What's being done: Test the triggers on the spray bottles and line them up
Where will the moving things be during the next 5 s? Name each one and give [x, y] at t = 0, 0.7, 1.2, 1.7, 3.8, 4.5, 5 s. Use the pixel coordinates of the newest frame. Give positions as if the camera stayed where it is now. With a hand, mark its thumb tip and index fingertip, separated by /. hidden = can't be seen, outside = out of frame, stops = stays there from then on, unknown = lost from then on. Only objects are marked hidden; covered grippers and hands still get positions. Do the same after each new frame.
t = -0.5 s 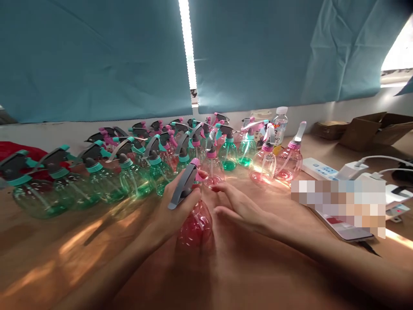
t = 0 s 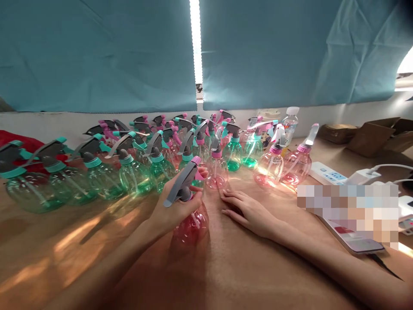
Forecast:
left hand: [202, 192]/[206, 169] [199, 197]/[209, 173] [201, 199]/[204, 191] unknown

